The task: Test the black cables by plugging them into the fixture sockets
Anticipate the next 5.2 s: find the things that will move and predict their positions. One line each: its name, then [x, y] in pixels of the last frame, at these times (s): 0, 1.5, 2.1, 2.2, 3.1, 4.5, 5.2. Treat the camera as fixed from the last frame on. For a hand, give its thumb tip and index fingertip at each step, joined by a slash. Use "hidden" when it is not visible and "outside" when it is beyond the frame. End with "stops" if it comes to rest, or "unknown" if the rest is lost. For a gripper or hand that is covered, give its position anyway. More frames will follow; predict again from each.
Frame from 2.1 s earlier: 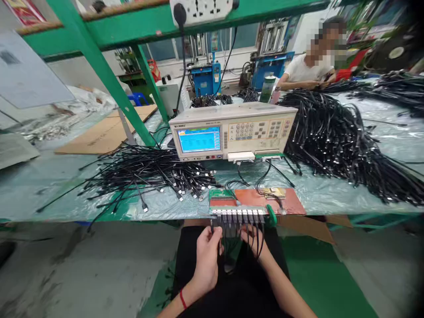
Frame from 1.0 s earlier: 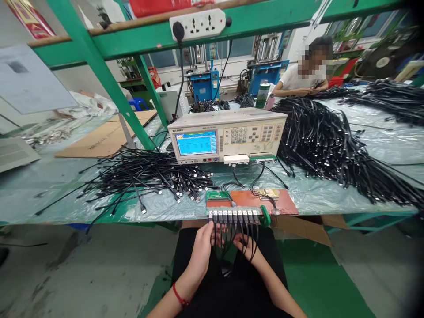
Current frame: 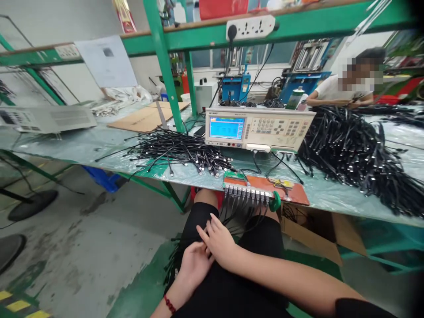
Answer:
bunch of black cables: [235, 216] [234, 212] [241, 214] stops
left hand: [206, 242]/[206, 239] [232, 202]/[236, 208] [249, 209]/[249, 217] [248, 209]/[248, 215] [254, 215]/[249, 219] [261, 218]/[256, 220] [256, 211]/[253, 214]
right hand: [207, 243]/[198, 226] [297, 205]/[287, 211] [288, 205]/[282, 213] [290, 205]/[283, 213] [291, 200]/[285, 209] [255, 218]/[252, 217] [289, 202]/[287, 215]

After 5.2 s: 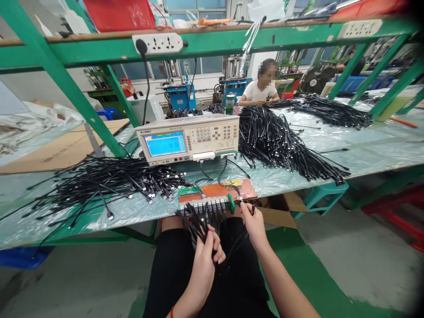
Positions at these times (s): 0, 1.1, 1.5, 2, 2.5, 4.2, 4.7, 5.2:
left hand: [212, 229]/[214, 230] [214, 228]/[219, 230] [218, 229]/[217, 234] [221, 232]/[217, 237] [226, 236]/[222, 237] [215, 230]/[225, 236] [215, 230]/[221, 235] [220, 231]/[226, 242]
right hand: [242, 203]/[244, 214] [245, 198]/[240, 208] [247, 201]/[240, 210] [240, 196]/[239, 208] [234, 208]/[233, 218] [242, 200]/[242, 211] [246, 202]/[240, 209] [240, 197]/[242, 210]

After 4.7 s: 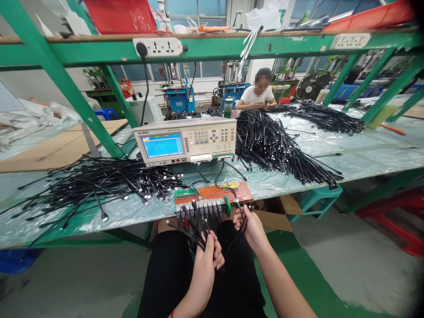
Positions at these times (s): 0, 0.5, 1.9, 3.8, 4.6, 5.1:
left hand: [211, 233]/[217, 238] [216, 233]/[222, 244] [206, 232]/[214, 235] [222, 238]/[230, 253] [205, 233]/[212, 236] [208, 232]/[217, 243]

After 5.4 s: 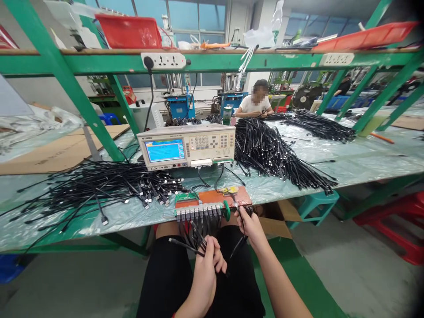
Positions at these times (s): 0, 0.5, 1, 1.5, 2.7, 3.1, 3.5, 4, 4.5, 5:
left hand: [211, 235]/[218, 247] [213, 238]/[219, 252] [216, 240]/[221, 254] [205, 236]/[217, 237] [210, 236]/[217, 236] [211, 237]/[220, 249] [214, 239]/[224, 251] [218, 240]/[228, 246] [210, 237]/[222, 244] [217, 236]/[224, 247]
right hand: [239, 205]/[236, 215] [235, 204]/[236, 217] [234, 210]/[237, 225] [237, 209]/[241, 220] [238, 207]/[236, 216] [236, 205]/[233, 216] [237, 207]/[239, 221] [225, 219]/[223, 224] [238, 209]/[234, 218] [237, 205]/[238, 218]

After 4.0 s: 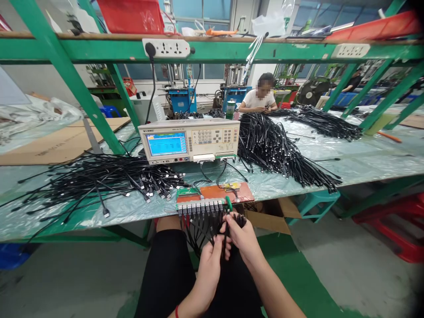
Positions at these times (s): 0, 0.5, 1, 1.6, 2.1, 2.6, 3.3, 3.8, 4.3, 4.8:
left hand: [220, 234]/[229, 241] [212, 232]/[223, 238] [218, 231]/[225, 242] [220, 232]/[226, 245] [219, 230]/[227, 243] [225, 232]/[234, 245] [208, 228]/[211, 225] [213, 230]/[217, 225] [209, 230]/[215, 226] [206, 228]/[213, 223]
right hand: [227, 214]/[224, 219] [240, 204]/[235, 213] [239, 201]/[239, 214] [242, 201]/[238, 211] [237, 201]/[240, 213] [224, 217]/[224, 221] [238, 204]/[242, 216] unknown

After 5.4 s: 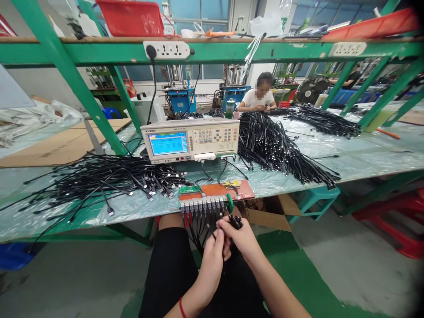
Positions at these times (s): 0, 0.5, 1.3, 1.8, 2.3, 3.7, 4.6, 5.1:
bunch of black cables: [216, 231] [219, 235] [219, 234] [219, 233] [219, 235] [221, 239] [221, 240] [218, 246]
left hand: [221, 228]/[227, 237] [212, 226]/[218, 231] [219, 229]/[227, 239] [224, 230]/[233, 245] [223, 230]/[232, 244] [241, 256]/[245, 238] [193, 230]/[187, 227] [196, 223]/[202, 224]
right hand: [222, 219]/[223, 224] [238, 202]/[242, 210] [242, 200]/[238, 207] [240, 198]/[237, 206] [240, 200]/[242, 214] [238, 201]/[242, 210] [238, 199]/[236, 208] [239, 201]/[239, 210]

